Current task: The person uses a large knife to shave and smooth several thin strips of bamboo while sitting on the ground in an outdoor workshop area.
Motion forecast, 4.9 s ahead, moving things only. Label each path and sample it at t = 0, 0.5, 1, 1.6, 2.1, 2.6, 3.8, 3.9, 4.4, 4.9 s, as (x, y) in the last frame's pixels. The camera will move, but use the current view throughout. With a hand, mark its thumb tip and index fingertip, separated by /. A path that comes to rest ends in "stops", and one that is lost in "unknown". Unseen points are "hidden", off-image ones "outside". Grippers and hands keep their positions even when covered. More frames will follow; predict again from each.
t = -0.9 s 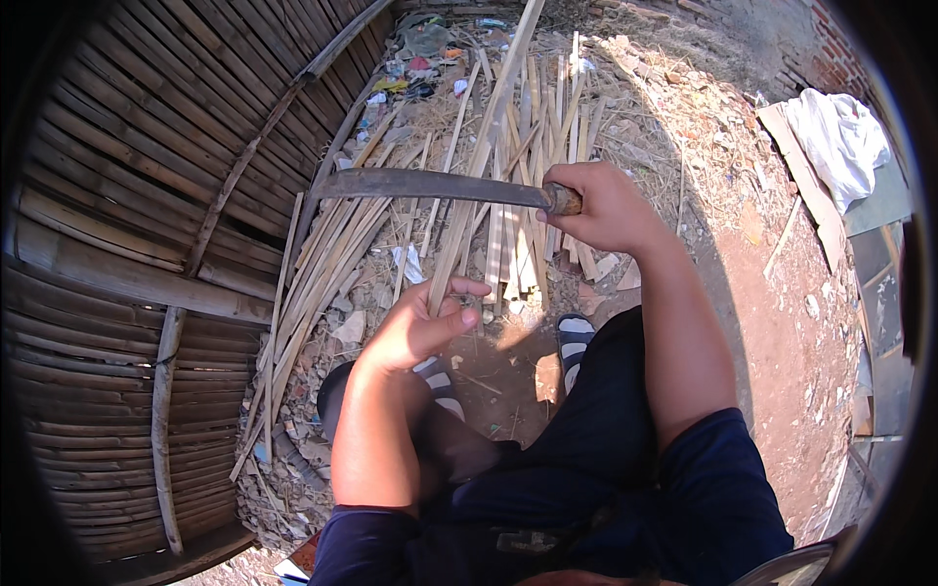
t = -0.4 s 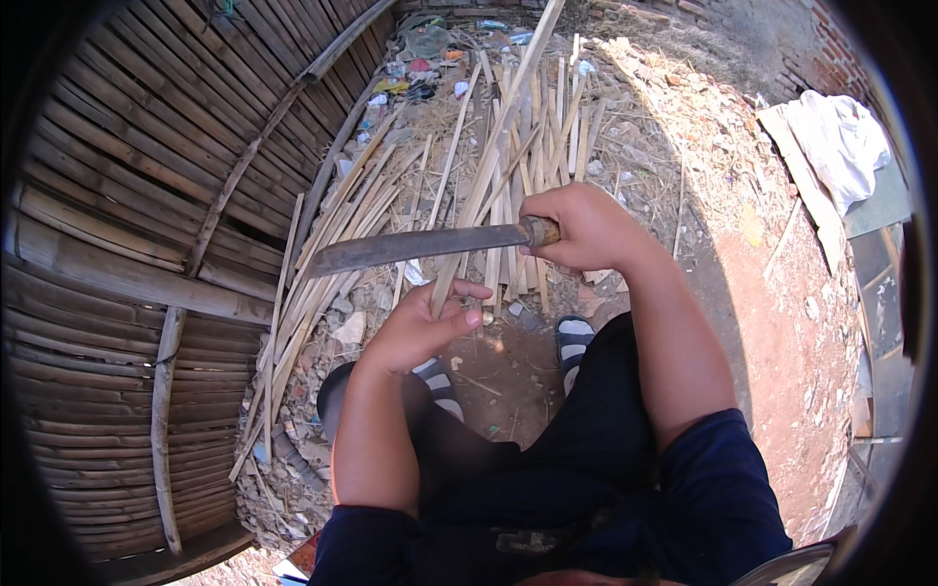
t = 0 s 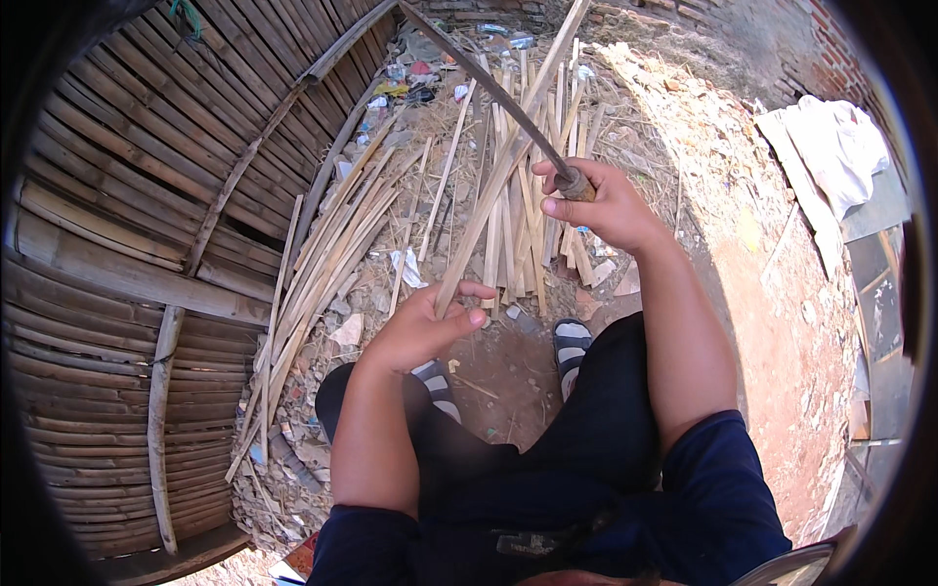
large knife with wooden handle: (501, 97) (546, 81) (428, 166) (439, 200) (438, 226) (430, 237) (417, 272) (432, 246) (488, 155) (430, 244)
long thin bamboo strip: (514, 151) (556, 165) (514, 144) (490, 138) (506, 134) (501, 134) (505, 141) (508, 141) (483, 142) (491, 142)
left hand: (488, 316)/(488, 295) (490, 320)/(482, 294) (444, 283)/(429, 267) (442, 280)/(405, 252) (450, 278)/(420, 260) (451, 278)/(415, 267) (458, 273)/(415, 258) (458, 274)/(416, 260) (445, 277)/(407, 263) (455, 271)/(411, 262)
right hand: (543, 205)/(549, 189) (536, 195)/(532, 182) (516, 240)/(519, 205) (528, 245)/(534, 215) (527, 258)/(539, 233) (515, 268)/(525, 239) (511, 290)/(517, 260) (521, 280)/(526, 252) (540, 221)/(553, 200) (517, 278)/(523, 249)

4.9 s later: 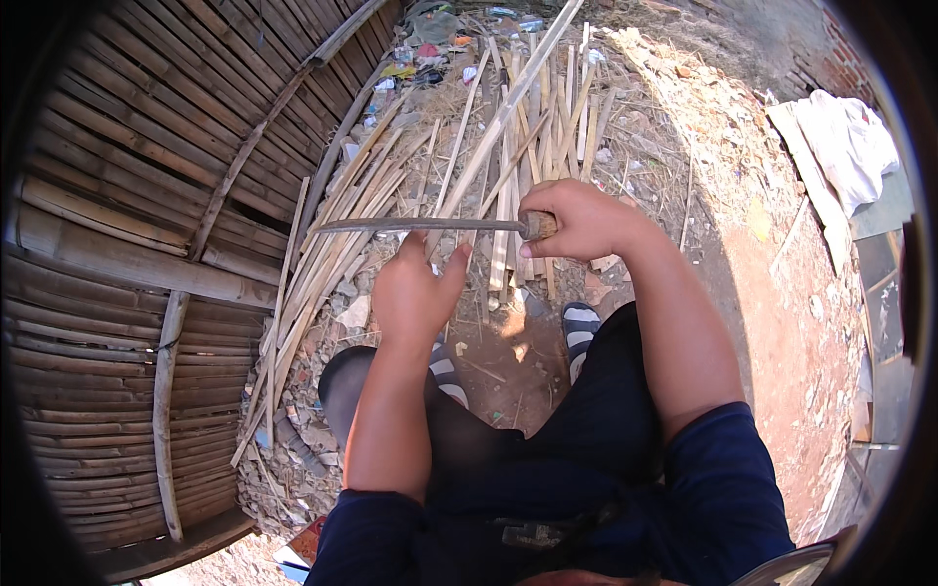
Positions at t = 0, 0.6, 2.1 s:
large knife with wooden handle: (437, 224) (456, 163) (450, 171)
long thin bamboo strip: (498, 122) (488, 119) (467, 110)
left hand: (462, 252)/(417, 244) (458, 256)/(407, 238) (388, 259)/(371, 232)
right hand: (525, 260)/(531, 231) (528, 226)/(536, 197) (546, 217)/(555, 195)

